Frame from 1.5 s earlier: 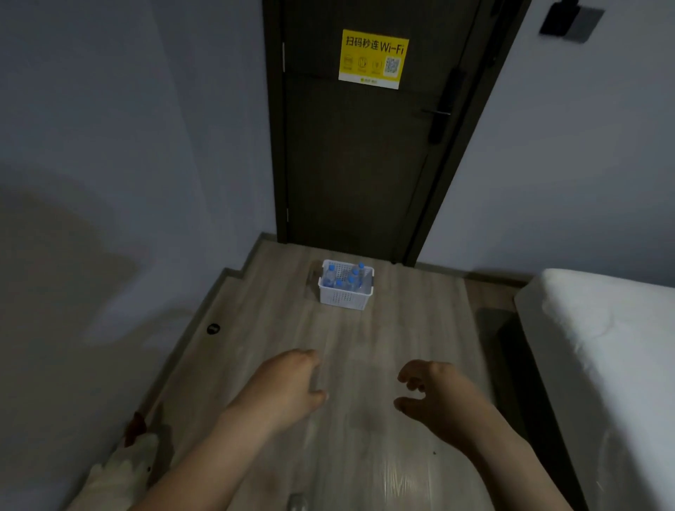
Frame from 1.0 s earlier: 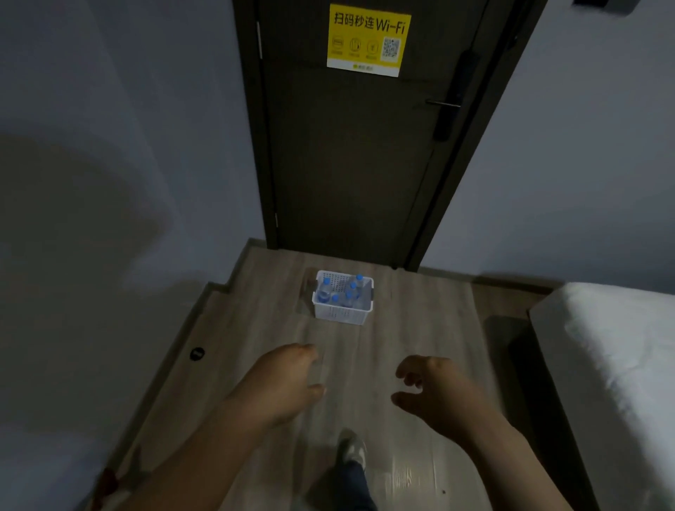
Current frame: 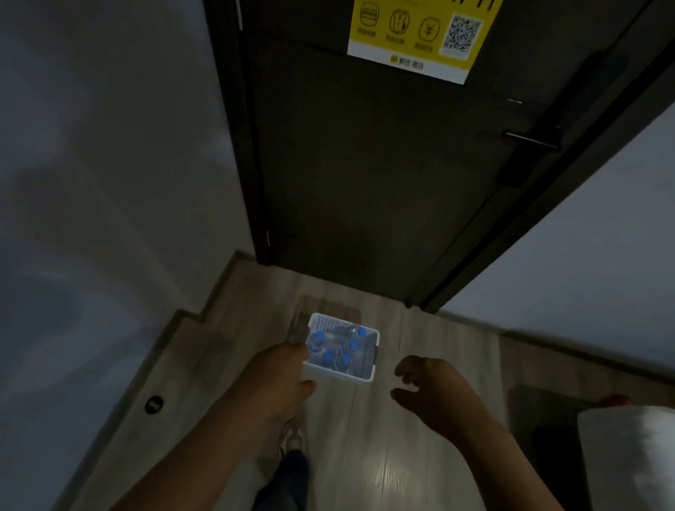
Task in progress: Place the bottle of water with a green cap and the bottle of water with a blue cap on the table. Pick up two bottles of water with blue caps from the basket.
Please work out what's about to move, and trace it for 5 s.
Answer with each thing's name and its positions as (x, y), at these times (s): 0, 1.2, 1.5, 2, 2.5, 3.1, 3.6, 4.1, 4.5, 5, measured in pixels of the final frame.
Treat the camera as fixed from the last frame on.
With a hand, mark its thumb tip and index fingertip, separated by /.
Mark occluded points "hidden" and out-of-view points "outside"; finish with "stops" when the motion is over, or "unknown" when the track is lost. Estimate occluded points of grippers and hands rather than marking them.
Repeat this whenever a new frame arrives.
blue-capped water bottle: (319, 340) (319, 340) (319, 340) (319, 340) (319, 339) (320, 331) (322, 300) (303, 223) (231, 103) (171, 1)
blue-capped water bottle: (359, 336) (359, 336) (359, 336) (359, 336) (359, 335) (363, 325) (369, 294) (373, 199) (346, 75) outside
left hand: (319, 374)/(311, 367) (328, 317)/(322, 311) (323, 332)/(317, 325) (326, 341)/(318, 330) (325, 340)/(325, 330) (329, 330)/(326, 323) (335, 288)/(330, 280) (317, 174)/(305, 176) outside outside
right hand: (390, 392)/(390, 370) (372, 313)/(373, 305) (359, 325)/(361, 317) (355, 333)/(356, 323) (357, 336)/(357, 327) (361, 323)/(363, 313) (371, 289)/(372, 274) (383, 164)/(382, 151) outside outside

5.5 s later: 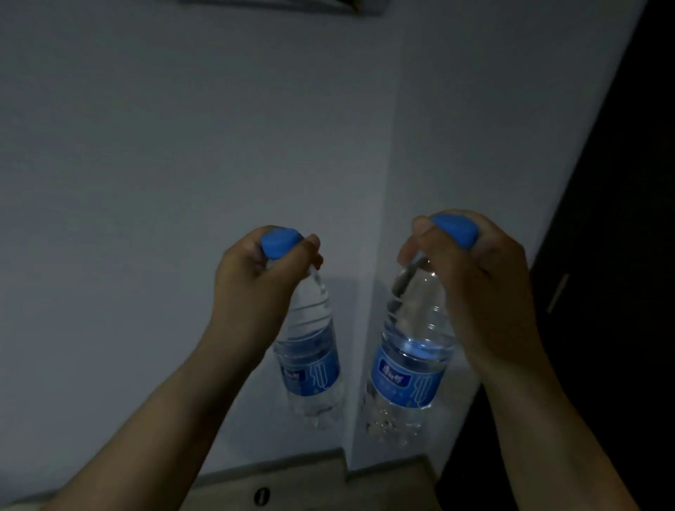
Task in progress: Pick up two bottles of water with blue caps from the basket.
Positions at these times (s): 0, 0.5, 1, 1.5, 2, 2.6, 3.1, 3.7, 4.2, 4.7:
blue-capped water bottle: (305, 332) outside hidden hidden hidden hidden hidden hidden hidden hidden
blue-capped water bottle: (416, 335) (49, 363) hidden hidden hidden hidden hidden hidden hidden hidden
left hand: (309, 236)/(314, 253) outside unknown
right hand: (418, 221)/(408, 247) (5, 217)/(22, 257) unknown

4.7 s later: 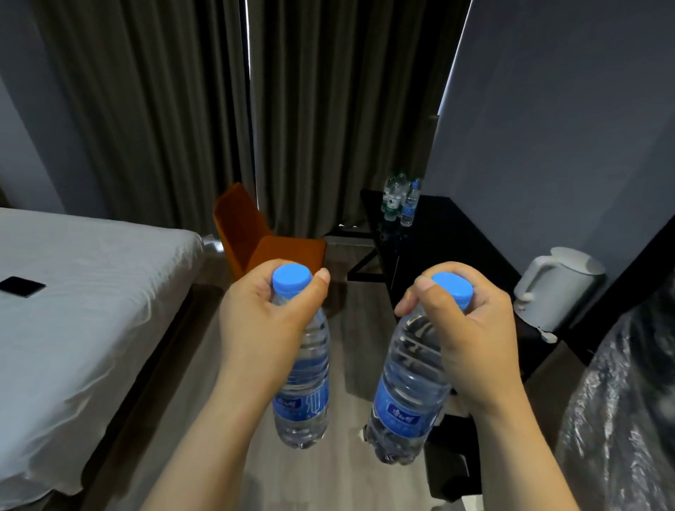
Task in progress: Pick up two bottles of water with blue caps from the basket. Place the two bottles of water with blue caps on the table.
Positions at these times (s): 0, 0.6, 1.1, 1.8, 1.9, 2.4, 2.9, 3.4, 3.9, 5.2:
blue-capped water bottle: (301, 360) (347, 233) (346, 199) (351, 184) (355, 184) (380, 191) (387, 204) stops
blue-capped water bottle: (413, 372) (407, 229) (392, 202) (382, 185) (386, 185) (405, 186) (408, 196) (409, 199) (409, 203) (413, 207)
left hand: (322, 272)/(309, 291) (360, 177)/(351, 191) (358, 160)/(354, 167) (363, 159)/(358, 164) (368, 160)/(363, 164) (391, 175)/(388, 176) (396, 192)/(394, 191) (401, 193)/(401, 191) (400, 194)/(400, 193) (406, 184)/(408, 183)
right hand: (417, 279)/(409, 305) (410, 177)/(406, 192) (391, 166)/(389, 175) (384, 156)/(383, 166) (388, 158)/(387, 167) (405, 169)/(407, 173) (407, 180)/(410, 185) (408, 185)/(411, 188) (410, 192)/(412, 190) (409, 210)/(416, 210)

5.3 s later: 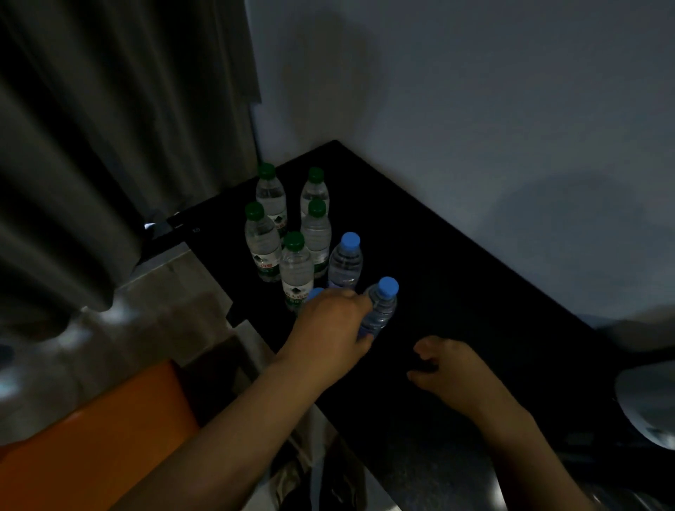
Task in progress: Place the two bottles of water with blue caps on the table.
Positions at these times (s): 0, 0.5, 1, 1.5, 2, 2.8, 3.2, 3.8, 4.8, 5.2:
left hand: (377, 325)/(374, 300) (389, 370)/(388, 348) outside outside unknown
right hand: (407, 373)/(410, 343) (446, 419)/(450, 391) outside outside unknown

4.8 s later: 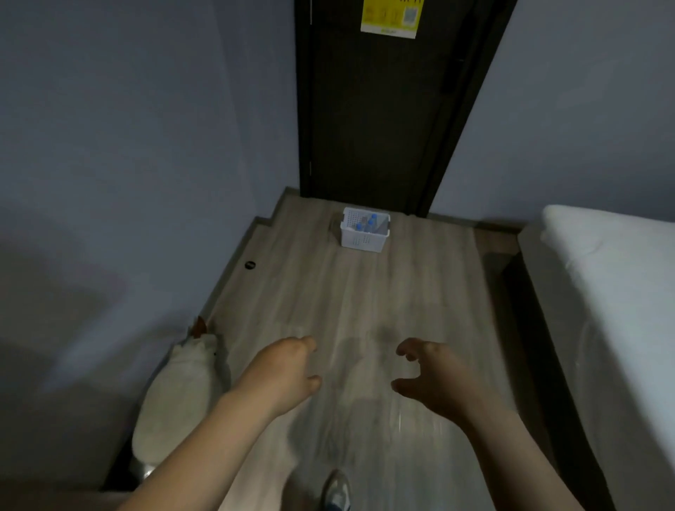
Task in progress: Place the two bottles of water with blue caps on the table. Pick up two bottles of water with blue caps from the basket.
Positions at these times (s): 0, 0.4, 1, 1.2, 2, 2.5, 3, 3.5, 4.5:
left hand: (324, 375)/(318, 344) (350, 276)/(344, 263) (344, 184)/(340, 180) (345, 174)/(341, 170) (382, 140)/(376, 137) (374, 133)/(369, 136) (373, 149)/(366, 150) (371, 191)/(364, 190) (372, 223)/(369, 219)
right hand: (390, 383)/(394, 349) (400, 285)/(403, 265) (380, 199)/(385, 189) (382, 187)/(386, 178) (412, 147)/(412, 143) (401, 137)/(400, 136) (394, 149)/(393, 148) (386, 186)/(384, 184) (374, 220)/(371, 215)

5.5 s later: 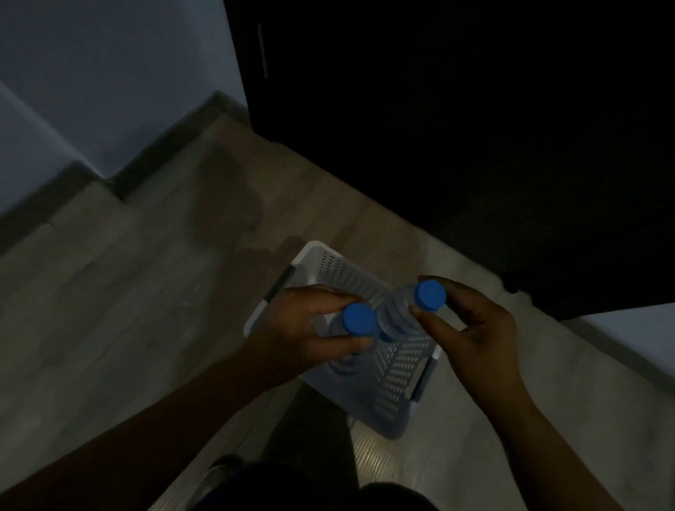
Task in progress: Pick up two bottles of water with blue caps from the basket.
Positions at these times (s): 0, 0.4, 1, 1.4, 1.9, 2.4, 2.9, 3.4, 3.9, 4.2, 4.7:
blue-capped water bottle: (351, 333) (367, 190) hidden hidden hidden hidden hidden hidden hidden hidden hidden
blue-capped water bottle: (406, 311) outside hidden hidden hidden hidden hidden hidden hidden hidden hidden

